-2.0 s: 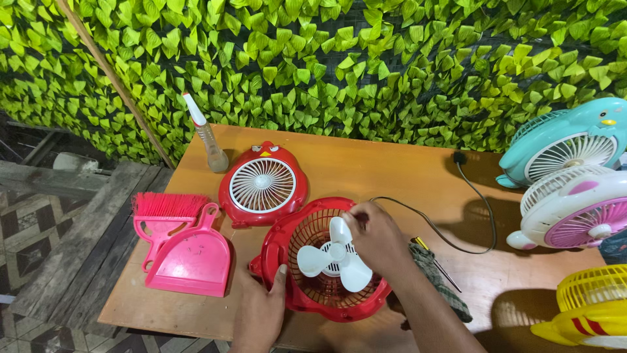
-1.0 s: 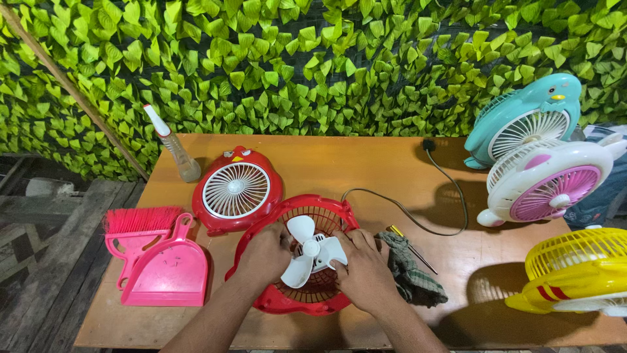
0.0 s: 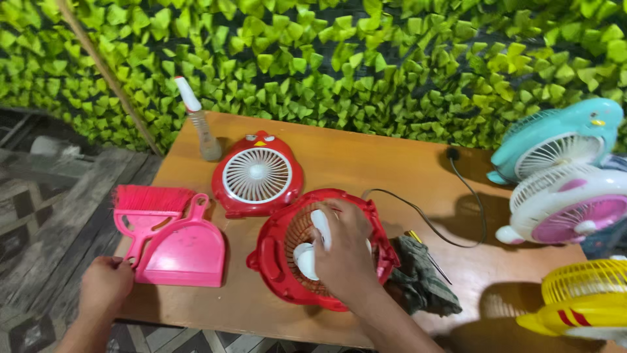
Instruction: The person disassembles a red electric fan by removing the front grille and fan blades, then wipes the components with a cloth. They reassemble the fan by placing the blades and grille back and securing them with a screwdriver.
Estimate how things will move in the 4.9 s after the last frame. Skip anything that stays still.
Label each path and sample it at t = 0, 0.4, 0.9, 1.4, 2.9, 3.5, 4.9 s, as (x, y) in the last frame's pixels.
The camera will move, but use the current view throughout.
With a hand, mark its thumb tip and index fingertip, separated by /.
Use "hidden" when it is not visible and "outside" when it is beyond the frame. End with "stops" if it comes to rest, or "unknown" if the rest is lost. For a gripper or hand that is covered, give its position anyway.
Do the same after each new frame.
red fan body with rear grille: (318, 250) (322, 236) (322, 236) (321, 243) (336, 242) (337, 244) (344, 235)
white three-blade fan propeller: (318, 247) (342, 235) stops
pink hand brush: (149, 213) (131, 227) (77, 222) (357, 228) (392, 260) (390, 273) (368, 241)
pink dustpan: (185, 251) (198, 250) (204, 225) (201, 249) stops
left hand: (128, 263)/(120, 264) (121, 271)/(111, 274) (91, 292)/(89, 289) (285, 239)/(270, 243) (297, 260)/(290, 278) (302, 259)/(294, 274) (298, 257)/(262, 243)
right hand: (314, 235)/(318, 206) (183, 227)/(181, 197) (154, 273)/(119, 223) (368, 232)/(367, 218) (389, 244)/(390, 246) (389, 256)/(379, 249) (355, 257)/(356, 245)

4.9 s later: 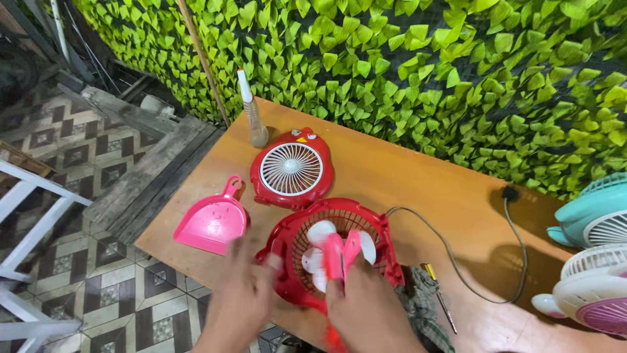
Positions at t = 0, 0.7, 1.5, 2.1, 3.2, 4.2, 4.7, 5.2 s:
red fan body with rear grille: (329, 253) (335, 260) (345, 259) (347, 248) (350, 242) (343, 242) (339, 244) (337, 243)
white three-blade fan propeller: (331, 251) (331, 251) (331, 251) (351, 236) (351, 244) (337, 265) stops
pink hand brush: (338, 270) (366, 235) (294, 298) (221, 315) (255, 307) (430, 272) (401, 301) (366, 316)
left hand: (273, 262)/(248, 236) (365, 239)/(358, 246) (270, 267)/(282, 265) (190, 297)/(199, 294) (225, 288)/(237, 283) (321, 273)/(292, 241) (315, 275)/(296, 253) (310, 270)/(296, 254)
right hand: (331, 280)/(340, 267) (382, 291)/(389, 282) (389, 334)/(390, 275) (370, 273)/(370, 261) (386, 266)/(371, 256) (424, 278)/(416, 271) (398, 307)/(398, 297) (371, 324)/(378, 308)

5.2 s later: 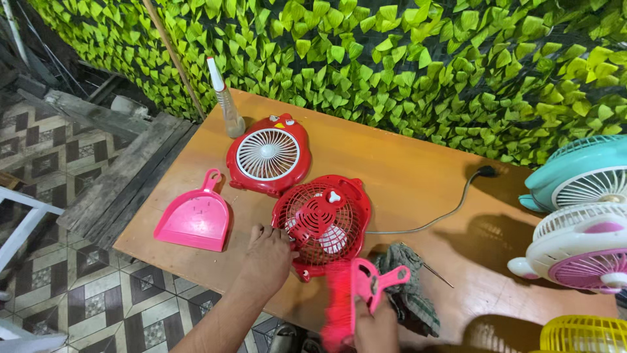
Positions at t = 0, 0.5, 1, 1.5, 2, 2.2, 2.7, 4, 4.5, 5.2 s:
red fan body with rear grille: (320, 226) (316, 241) (319, 246) (319, 247) (304, 257) (304, 257) (315, 254) (296, 258) stops
pink hand brush: (355, 294) (379, 210) (350, 180) (319, 173) (265, 215) (223, 178) (242, 217) (112, 211) (127, 213) (130, 215)
green checked cloth: (409, 286) (409, 286) (409, 286) (409, 286) (409, 286) (409, 286) (409, 286) (409, 286) (409, 286) (305, 284)
left hand: (297, 254)/(282, 241) (285, 262)/(276, 245) (278, 261)/(274, 239) (288, 277)/(271, 257) (261, 228)/(254, 194) (241, 196)/(233, 170) (241, 224)/(241, 209) (105, 220)/(110, 219) (126, 220)/(129, 225) (188, 261)/(171, 227)
right hand: (360, 301)/(365, 286) (391, 215)/(392, 203) (365, 177)/(362, 162) (332, 169)/(336, 161) (288, 227)/(295, 213) (334, 209)/(347, 198) (323, 249)/(337, 219) (316, 249)/(327, 220) (349, 257)/(373, 240) (327, 291)/(342, 270)

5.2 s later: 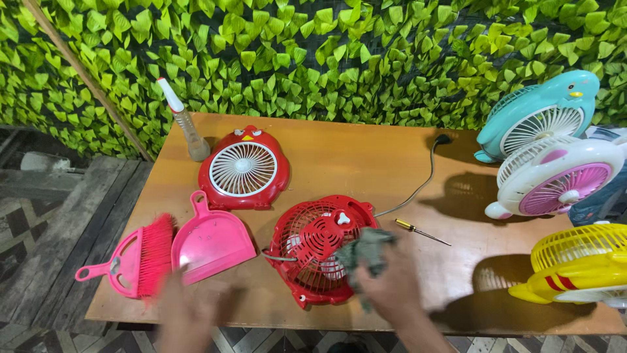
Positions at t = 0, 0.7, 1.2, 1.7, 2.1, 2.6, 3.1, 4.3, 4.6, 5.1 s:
red fan body with rear grille: (323, 249) (324, 251) (324, 245) (323, 240) (325, 241) (330, 245) (333, 245) (338, 240) (336, 241) (350, 246)
green checked cloth: (365, 255) (366, 246) (350, 193) (358, 201) (349, 190) (358, 198) (385, 243) (311, 237) (279, 234) (313, 258)
left hand: (216, 287)/(187, 259) (326, 282)/(295, 221) (322, 278)/(294, 221) (331, 275)/(296, 221) (333, 274)/(298, 219) (333, 277)/(300, 221) (331, 279)/(300, 221) (328, 276)/(285, 219) (269, 242)/(245, 224) (292, 270)/(287, 244)
right hand: (362, 269)/(369, 246) (365, 257)/(377, 244) (353, 208)/(347, 194) (369, 214)/(368, 204) (357, 204)/(355, 194) (364, 215)/(363, 204) (385, 246)/(384, 235) (323, 249)/(317, 244) (306, 258)/(318, 211) (346, 260)/(338, 228)

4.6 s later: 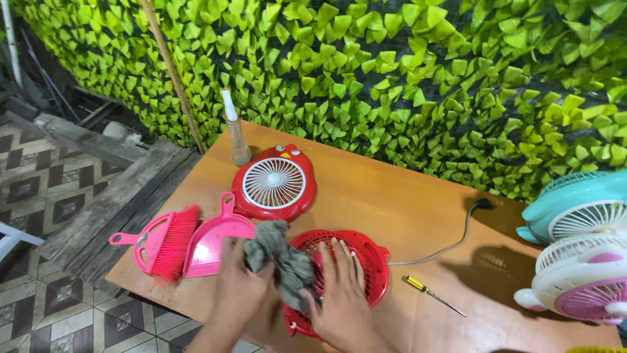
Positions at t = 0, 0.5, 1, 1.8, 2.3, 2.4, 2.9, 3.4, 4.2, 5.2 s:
red fan body with rear grille: (335, 282) (348, 292) (321, 275) (321, 275) (338, 283) (339, 284) (346, 281) (340, 281) stops
green checked cloth: (281, 260) (311, 293) (257, 338) (249, 340) (273, 288) (289, 275) (293, 298) (276, 267) (383, 333) (400, 270)
left hand: (272, 262)/(255, 237) (287, 296)/(290, 267) (243, 345)/(239, 319) (234, 346)/(233, 323) (261, 294)/(246, 267) (280, 276)/(269, 247) (286, 301)/(295, 280) (265, 276)/(266, 261) (317, 334)/(293, 281) (322, 335)/(291, 306)
right hand: (302, 289)/(327, 246) (341, 304)/(342, 269) (315, 212)/(319, 211) (243, 226)/(250, 219) (363, 292)/(388, 264) (356, 299)/(382, 269) (357, 289)/(378, 256) (357, 288)/(379, 255) (381, 342)/(388, 329) (416, 267)/(410, 258)

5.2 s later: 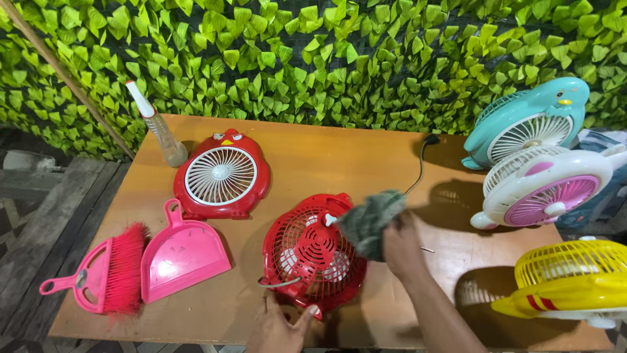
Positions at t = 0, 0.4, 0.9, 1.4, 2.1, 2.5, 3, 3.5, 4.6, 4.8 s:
red fan body with rear grille: (315, 255) (321, 268) (324, 261) (313, 265) (291, 272) (290, 270) (287, 274) (293, 274) (302, 271) (303, 270)
green checked cloth: (370, 223) (350, 241) (358, 231) (349, 258) (323, 215) (345, 255) (337, 237) (328, 288) (357, 287) (344, 282)
left hand: (312, 307)/(275, 290) (308, 314)/(266, 275) (291, 286)/(272, 251) (281, 223)/(278, 212) (281, 237)/(263, 217) (281, 237)/(263, 217) (278, 240)/(259, 219) (278, 239)/(261, 220) (282, 254)/(260, 226) (285, 260)/(246, 236)
right hand: (384, 216)/(377, 209) (351, 244)/(367, 221) (361, 221)/(353, 213) (355, 253)/(362, 242) (326, 227)/(329, 217) (354, 257)/(356, 251) (340, 255)/(342, 246) (340, 305)/(340, 280) (367, 295)/(371, 282) (355, 290)/(364, 280)

